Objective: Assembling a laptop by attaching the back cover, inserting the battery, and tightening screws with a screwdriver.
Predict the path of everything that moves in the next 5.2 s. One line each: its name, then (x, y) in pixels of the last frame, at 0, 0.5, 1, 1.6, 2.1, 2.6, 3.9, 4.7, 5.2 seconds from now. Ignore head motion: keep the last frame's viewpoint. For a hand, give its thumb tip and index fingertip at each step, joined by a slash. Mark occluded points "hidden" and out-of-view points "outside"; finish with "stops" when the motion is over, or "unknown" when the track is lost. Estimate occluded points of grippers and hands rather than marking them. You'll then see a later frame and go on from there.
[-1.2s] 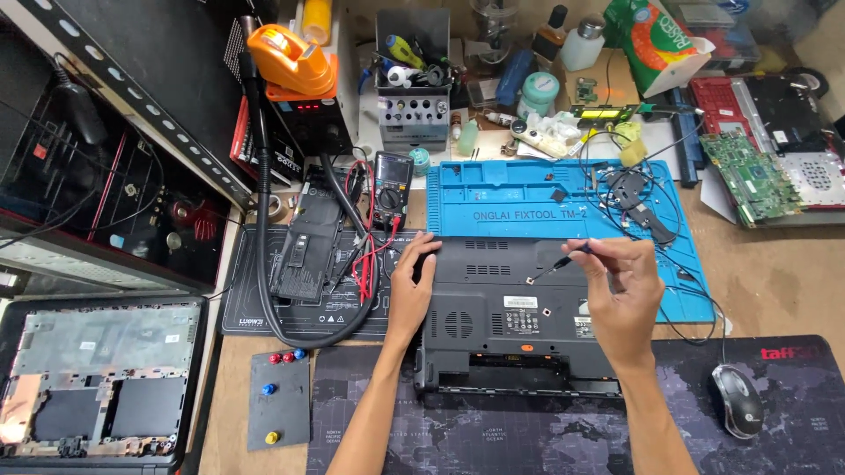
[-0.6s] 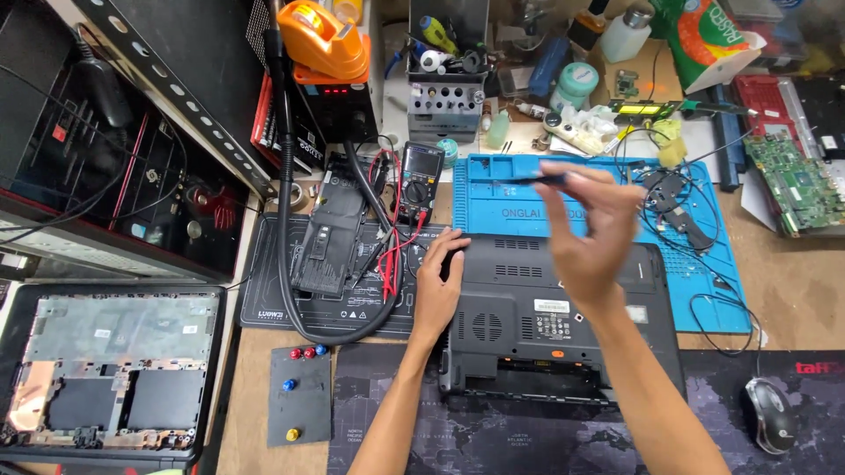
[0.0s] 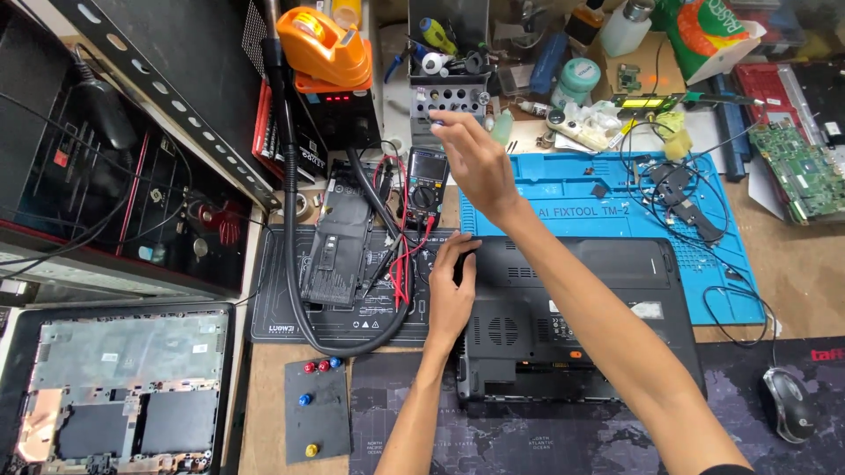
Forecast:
long black laptop battery: (730, 127) (730, 127) (730, 127) (730, 127) (741, 145) (792, 138) (552, 341) (549, 389) (555, 382)
left hand: (470, 254)/(481, 242) (470, 255)/(483, 244) (495, 267)/(504, 255) (578, 321)/(583, 280) (577, 319)/(583, 277) (575, 318)/(578, 277) (612, 374)/(595, 343) (509, 408)/(506, 388) (520, 411)/(514, 377)
right hand: (440, 136)/(431, 133) (451, 170)/(426, 137) (581, 320)/(584, 277) (713, 181)/(722, 163) (738, 192)/(735, 183) outside (612, 385)/(598, 312) (596, 411)/(597, 373) (589, 410)/(597, 360)

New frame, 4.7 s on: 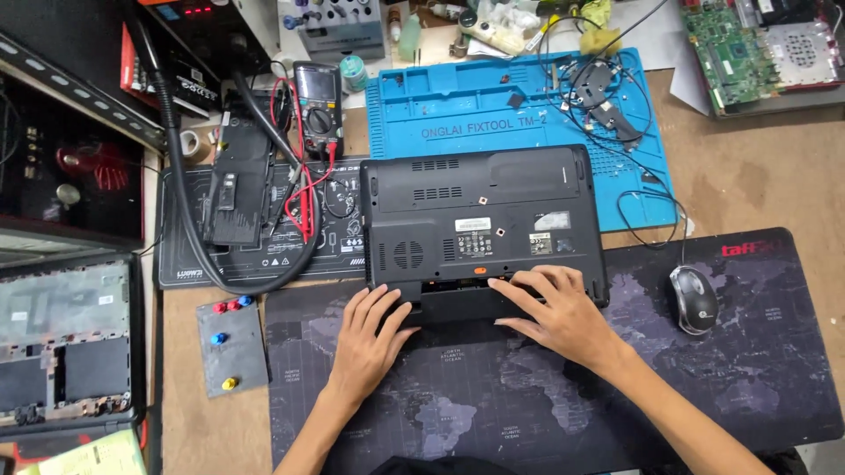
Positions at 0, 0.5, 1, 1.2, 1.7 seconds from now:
long black laptop battery: (458, 305) (465, 295) (477, 291) (476, 289) (481, 295)
left hand: (415, 325)/(408, 307) (426, 328)/(415, 296) (449, 316)/(454, 290) (450, 316)/(453, 290) (444, 325)/(459, 301)

